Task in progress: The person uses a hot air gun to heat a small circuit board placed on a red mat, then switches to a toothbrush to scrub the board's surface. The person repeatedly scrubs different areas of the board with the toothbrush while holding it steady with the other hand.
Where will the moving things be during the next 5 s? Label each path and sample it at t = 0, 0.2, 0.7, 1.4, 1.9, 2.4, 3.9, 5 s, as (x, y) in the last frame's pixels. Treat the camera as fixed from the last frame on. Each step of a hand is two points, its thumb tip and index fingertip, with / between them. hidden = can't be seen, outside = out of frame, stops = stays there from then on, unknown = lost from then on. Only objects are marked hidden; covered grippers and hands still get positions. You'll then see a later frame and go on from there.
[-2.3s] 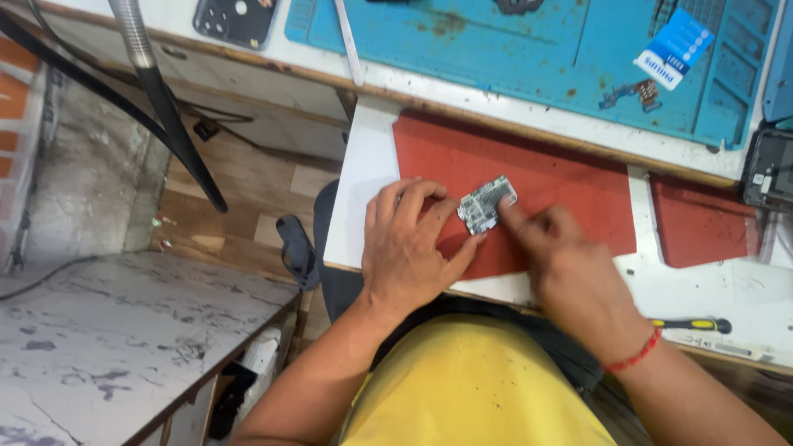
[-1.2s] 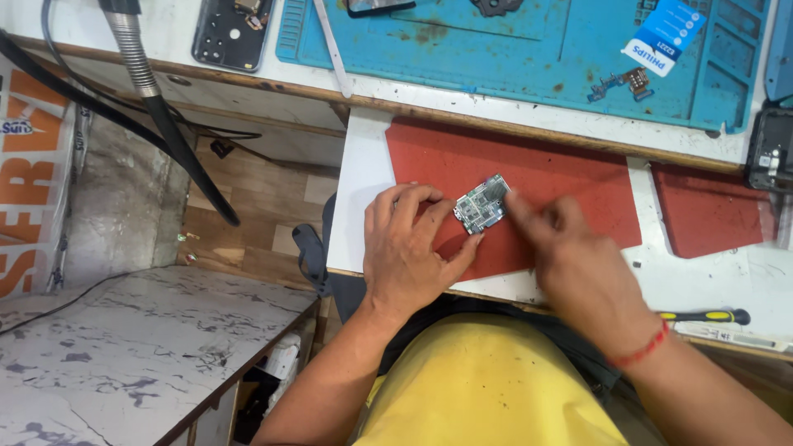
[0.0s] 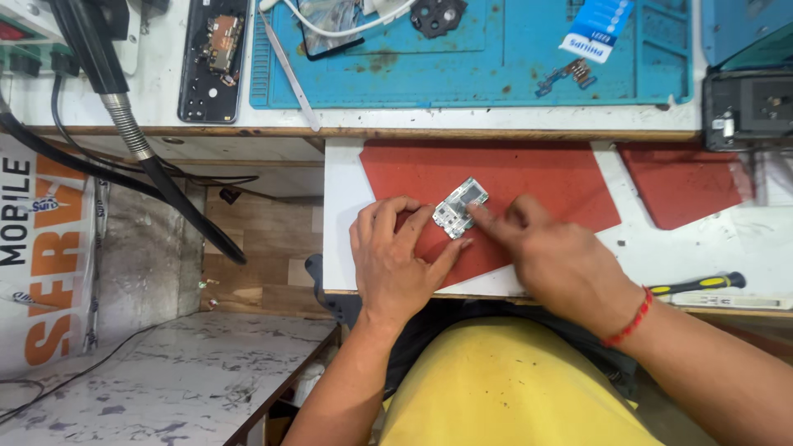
small green circuit board: (460, 208) (472, 220) (468, 211) (473, 205) (473, 207) (472, 208) (481, 189) (475, 193)
purple toothbrush: (467, 207) (503, 182) (497, 232) (489, 218) (476, 207) (482, 183) (483, 203) (484, 189)
left hand: (461, 243)/(433, 210) (440, 232)/(445, 203) (483, 242)/(449, 188) (484, 245)/(446, 186) (480, 242)/(448, 192) (473, 239)/(448, 199) (479, 226)/(446, 188) (477, 225)/(446, 197)
right hand: (528, 236)/(483, 191) (537, 219)/(514, 177) (544, 270)/(517, 224) (538, 251)/(496, 203) (537, 254)/(485, 202) (536, 240)/(496, 185) (539, 250)/(491, 206) (534, 225)/(493, 189)

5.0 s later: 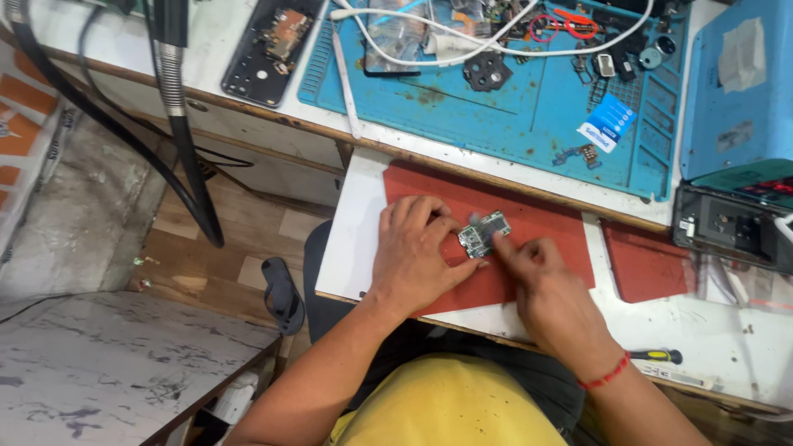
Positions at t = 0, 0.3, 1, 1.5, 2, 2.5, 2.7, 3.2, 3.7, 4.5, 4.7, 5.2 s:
purple toothbrush: (488, 233) (486, 240) (483, 242) (491, 233) (492, 233) (506, 223) (506, 240) (499, 227) (497, 235) (493, 221) (488, 227) (501, 234)
left hand: (479, 264)/(458, 231) (479, 264)/(456, 229) (478, 265)/(459, 223) (480, 262)/(458, 230) (478, 262)/(458, 228) (479, 263)/(459, 231) (479, 262)/(459, 230) (481, 260)/(461, 230) (474, 256)/(457, 226) (475, 257)/(459, 225) (561, 372)/(560, 314) outside/(727, 408)
right hand: (526, 275)/(496, 235) (526, 278)/(500, 236) (527, 279)/(494, 238) (531, 275)/(502, 232) (529, 278)/(500, 239) (536, 277)/(509, 232) (540, 287)/(514, 234) (534, 282)/(510, 235) (530, 281)/(504, 241) (523, 266)/(497, 230) (517, 278)/(501, 228) (542, 264)/(517, 227)

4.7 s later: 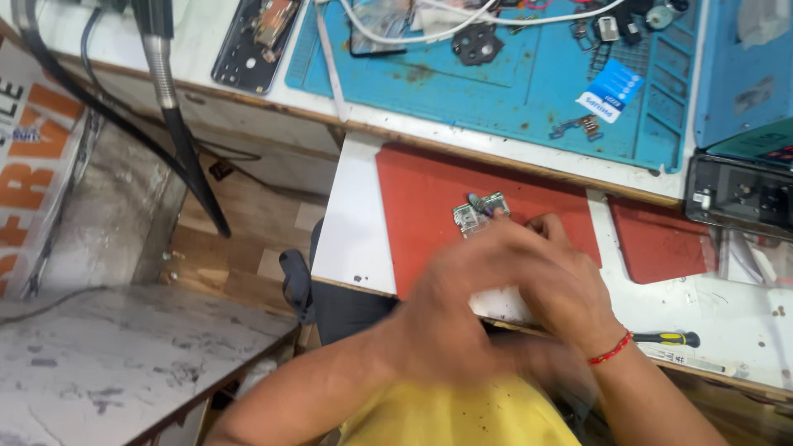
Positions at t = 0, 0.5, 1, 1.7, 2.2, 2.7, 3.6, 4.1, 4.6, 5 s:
small green circuit board: (478, 214) (478, 214) (478, 214) (484, 210) (490, 203) (488, 206) (485, 213) (483, 214) (487, 214) (491, 210)
purple toothbrush: (487, 211) (501, 218) (487, 214) (486, 217) (505, 212) (498, 198) (488, 231) (491, 225) (499, 208) (485, 220)
left hand: (547, 358)/(545, 296) outside/(718, 399) outside/(657, 396) (484, 237)/(464, 198) (480, 232)/(461, 198) (477, 232)/(460, 200) (474, 241)/(455, 195) (474, 244)/(458, 206) stops
right hand: (519, 263)/(500, 211) (545, 248)/(517, 209) (521, 252)/(496, 218) (537, 259)/(501, 215) (545, 244)/(513, 200) (536, 246)/(503, 204) (526, 269)/(491, 222) (534, 261)/(503, 217) (540, 249)/(511, 199) (534, 262)/(501, 210)

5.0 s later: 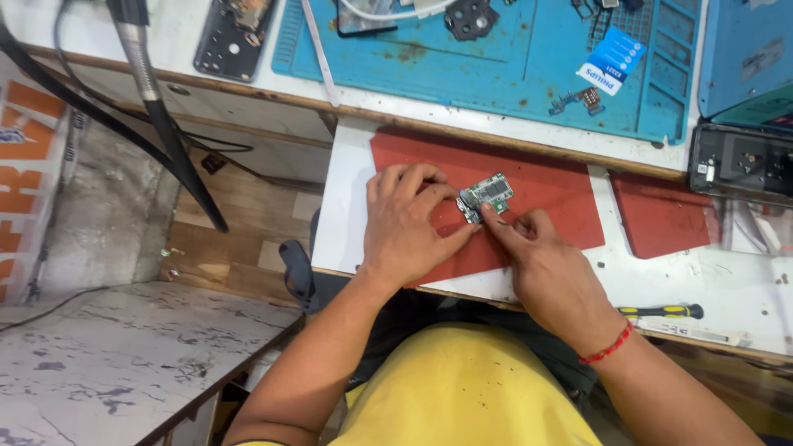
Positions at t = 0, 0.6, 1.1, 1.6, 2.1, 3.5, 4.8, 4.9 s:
purple toothbrush: (480, 207) (505, 176) (501, 205) (488, 218) (493, 217) (497, 201) (519, 187) (500, 205)
right hand: (532, 248)/(495, 196) (542, 237)/(506, 191) (541, 259)/(508, 211) (535, 261)/(500, 211) (542, 264)/(505, 213) (539, 249)/(502, 200) (546, 248)/(517, 198) (544, 253)/(511, 204)

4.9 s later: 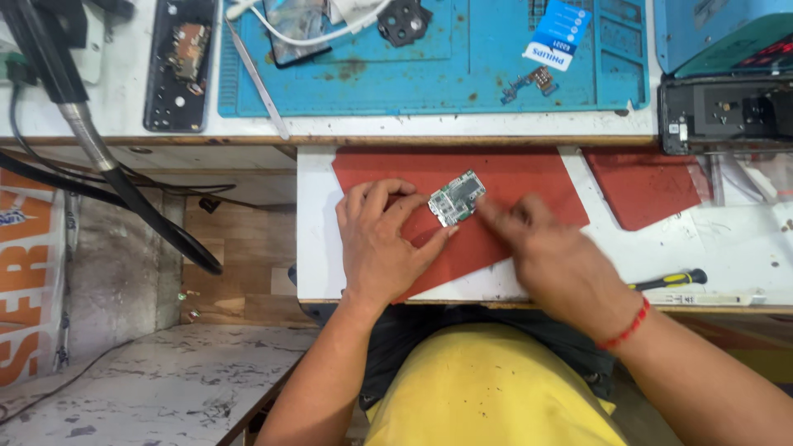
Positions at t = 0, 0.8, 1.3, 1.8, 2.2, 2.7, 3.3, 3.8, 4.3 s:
purple toothbrush: (475, 199) (472, 184) (484, 179) (470, 179) (454, 186) (441, 203) (466, 167) (481, 171) (477, 167)
left hand: (449, 232)/(425, 202) (447, 231)/(423, 201) (445, 229)/(423, 202) (450, 228)/(424, 200) (448, 226)/(418, 189) (446, 227)/(418, 185) (447, 226)/(419, 194) stops
right hand: (528, 240)/(485, 196) (519, 238)/(482, 187) (526, 220)/(487, 179) (521, 225)/(470, 185) (514, 215)/(467, 181) (503, 224)/(453, 193) (514, 213)/(470, 181) (529, 218)/(491, 176) (522, 221)/(478, 185)

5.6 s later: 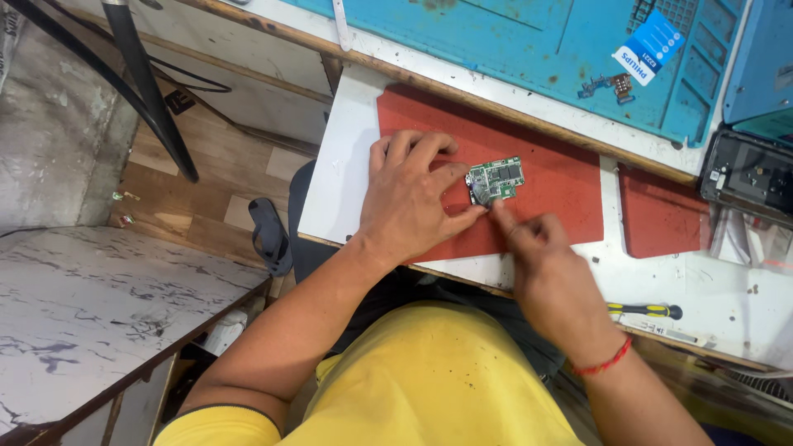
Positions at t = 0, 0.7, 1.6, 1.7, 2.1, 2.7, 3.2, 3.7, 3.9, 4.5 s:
purple toothbrush: (489, 199) (500, 208) (505, 204) (525, 186) (487, 197) (501, 181) (506, 178) (515, 168) (510, 174) (527, 165)
left hand: (479, 211)/(463, 172) (478, 213)/(466, 180) (474, 207)/(462, 175) (471, 211)/(459, 179) (477, 210)/(466, 162) (478, 209)/(467, 159) (479, 207)/(472, 161) (482, 204)/(474, 158) (483, 206)/(476, 162) (485, 206)/(473, 166)
right hand: (530, 250)/(503, 197) (546, 250)/(518, 201) (541, 249)/(516, 200) (542, 236)/(525, 191) (532, 236)/(502, 190) (538, 240)/(505, 187) (533, 226)/(512, 178) (546, 221)/(523, 172) (542, 230)/(519, 176) (544, 234)/(524, 181)

